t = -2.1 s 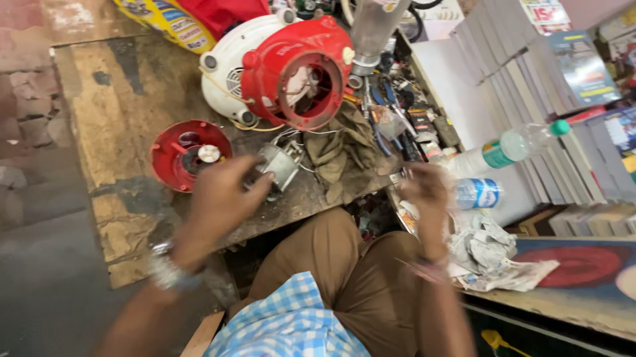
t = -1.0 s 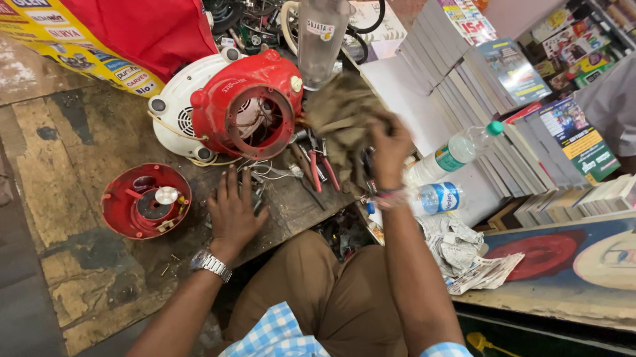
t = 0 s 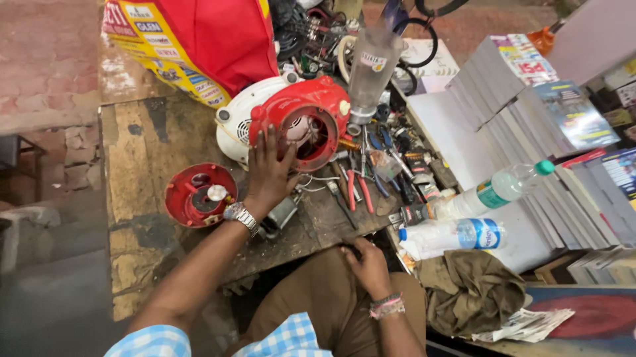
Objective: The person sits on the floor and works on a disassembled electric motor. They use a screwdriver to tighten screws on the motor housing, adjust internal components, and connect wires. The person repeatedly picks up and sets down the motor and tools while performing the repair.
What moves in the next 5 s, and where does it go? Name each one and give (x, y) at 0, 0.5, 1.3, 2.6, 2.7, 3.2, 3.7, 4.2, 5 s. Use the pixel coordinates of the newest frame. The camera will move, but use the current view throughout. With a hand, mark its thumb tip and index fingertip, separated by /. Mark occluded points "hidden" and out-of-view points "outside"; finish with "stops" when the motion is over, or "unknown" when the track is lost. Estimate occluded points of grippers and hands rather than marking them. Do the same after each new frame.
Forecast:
red bowl-shaped motor cover: (201, 194) (201, 194) (193, 194) (173, 156) (175, 155) (173, 144) (166, 132) (177, 138) (140, 141)
red mixer body shell: (301, 124) (303, 101) (300, 116) stops
white vented mixer base: (250, 121) (253, 102) (247, 125) stops
white plastic disc: (217, 192) (217, 192) (217, 192) (188, 165) (201, 167) stops
maroon plastic knob: (200, 180) (200, 180) (200, 180) (213, 165) (214, 164) stops
left hand: (299, 178)/(292, 142) (287, 137)/(285, 96) (170, 197)/(169, 198) (182, 161)/(146, 141) (186, 159)/(151, 140) (186, 158)/(153, 129) (180, 159)/(147, 122) (189, 175)/(184, 136) (120, 162)/(117, 155)
right hand: (344, 250)/(347, 241) (339, 251)/(340, 243) (329, 256)/(330, 246) (325, 263)/(327, 251) (325, 263)/(327, 252) (326, 261)/(327, 251) (327, 261)/(328, 251) (329, 262)/(331, 251) (298, 238)/(303, 226)

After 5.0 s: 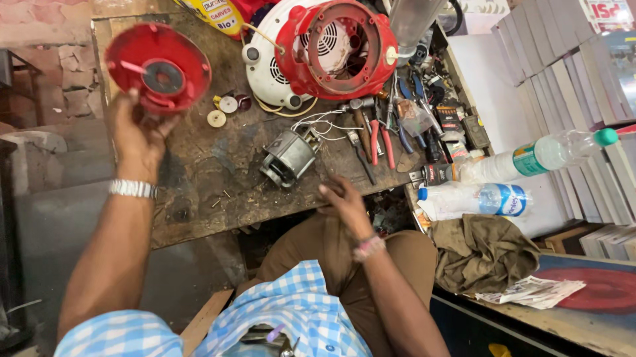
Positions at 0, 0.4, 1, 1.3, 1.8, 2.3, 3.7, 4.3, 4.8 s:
electric motor with white wires: (289, 158) (291, 156) (350, 154) (383, 148) (326, 144) (336, 145) (340, 150) (339, 150) (337, 146)
red bowl-shaped motor cover: (158, 68) (197, 117) (261, 161) (308, 157) (298, 155) stops
left hand: (136, 92)/(131, 83) (169, 141)/(155, 114) (233, 173)/(232, 162) (280, 162)/(283, 157) (284, 155)/(287, 149) (190, 104)/(175, 82) (218, 97)/(241, 78) (243, 93)/(258, 81) (195, 92)/(191, 74)
right hand: (323, 188)/(327, 175) (285, 147)/(317, 138) (356, 166)/(372, 144) (371, 168)/(418, 141) (306, 170)/(354, 128) (318, 171)/(365, 139) (320, 176)/(370, 145) stops

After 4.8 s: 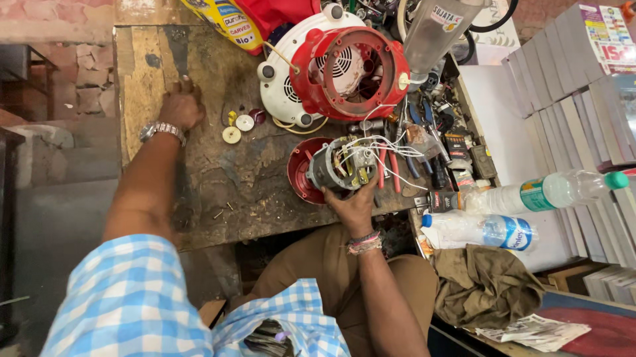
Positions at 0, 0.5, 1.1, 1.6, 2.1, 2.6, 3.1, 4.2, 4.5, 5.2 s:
electric motor with white wires: (344, 165) (346, 159) (330, 164) (326, 164) (332, 164) (329, 167) (326, 163) stops
red bowl-shaped motor cover: (310, 171) (313, 172) (316, 178) (333, 182) (335, 185) (327, 178) stops
left hand: (207, 100)/(204, 82) (309, 201)/(295, 153) (308, 202)/(293, 151) (329, 194)/(296, 138) (335, 189)/(306, 132) (324, 160)/(321, 135) (272, 146)/(272, 142) (215, 144)/(223, 139) (207, 151)/(210, 140) (192, 154)/(192, 145)
right hand: (324, 190)/(380, 164) (328, 184)/(384, 149) (329, 197)/(359, 154) (349, 201)/(361, 181) (339, 204)/(347, 190) (362, 181)/(369, 165) (344, 156)/(343, 132) (390, 123)/(396, 110) (324, 127)/(334, 107) (399, 152)/(398, 149)

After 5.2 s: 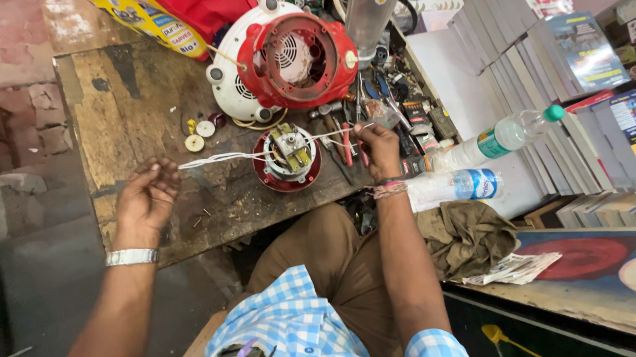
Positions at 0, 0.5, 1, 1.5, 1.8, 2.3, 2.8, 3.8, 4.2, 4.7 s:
left hand: (156, 167)/(154, 158) (217, 199)/(218, 196) (292, 174)/(285, 139) (298, 173)/(289, 138) (299, 173)/(290, 137) (308, 177)/(302, 165) (305, 167)/(299, 166) (279, 124)/(275, 120) (275, 126)/(278, 126) (273, 130)/(280, 121)
right hand: (360, 128)/(359, 125) (315, 181)/(318, 170) (308, 169)/(309, 160) (333, 154)/(336, 149) (362, 138)/(365, 134) (348, 204)/(350, 200) (323, 218)/(331, 218) (319, 220)/(321, 213) stops

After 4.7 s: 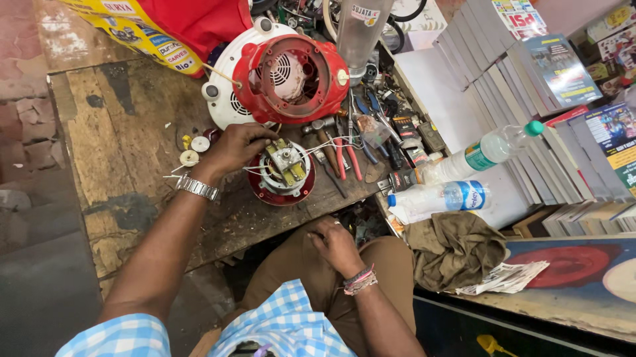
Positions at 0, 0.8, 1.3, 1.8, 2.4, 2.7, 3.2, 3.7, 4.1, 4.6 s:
plastic bottle with blue label and cap: (441, 198) (441, 198) (441, 198) (441, 198) (441, 198) (441, 198) (457, 204) (467, 210) stops
small black and orange box: (403, 180) (403, 180) (403, 180) (403, 180) (403, 180) (403, 180) (403, 180) (405, 183) (408, 203) (415, 205)
left hand: (267, 145)/(274, 136) (268, 148)/(274, 137) (263, 151)/(271, 143) (273, 138)/(271, 146) (272, 139)/(268, 138) (266, 131)/(262, 125) (268, 229)/(263, 215) (256, 217)/(243, 196) stops
right hand: (312, 237)/(312, 230) (299, 223)/(299, 205) (289, 237)/(285, 219) (288, 237)/(286, 224) (288, 240)/(285, 226) (293, 237)/(289, 225) (393, 218)/(405, 201) (399, 195)/(412, 179) (400, 211)/(408, 198) (407, 179)/(403, 169)

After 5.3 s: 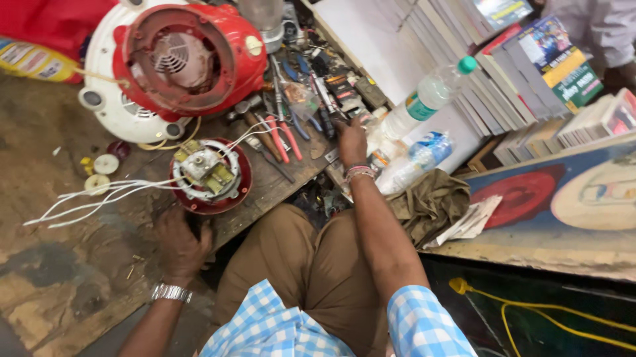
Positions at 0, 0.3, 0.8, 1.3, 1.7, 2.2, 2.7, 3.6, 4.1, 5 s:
left hand: (207, 223)/(183, 203) (209, 220)/(185, 201) (210, 218)/(186, 197) (210, 223)/(189, 200) (215, 222)/(192, 199) (217, 218)/(192, 195) (231, 247)/(198, 207) (221, 227)/(191, 190) (222, 224)/(192, 187) (218, 239)/(190, 208)
right hand: (340, 130)/(337, 121) (343, 130)/(343, 127) (344, 129)/(347, 128) (317, 149)/(321, 138) (271, 177)/(269, 172) (308, 173)/(306, 167) (307, 165)/(306, 170) (279, 272)/(281, 260) (282, 289)/(275, 284) (281, 179)/(281, 171)

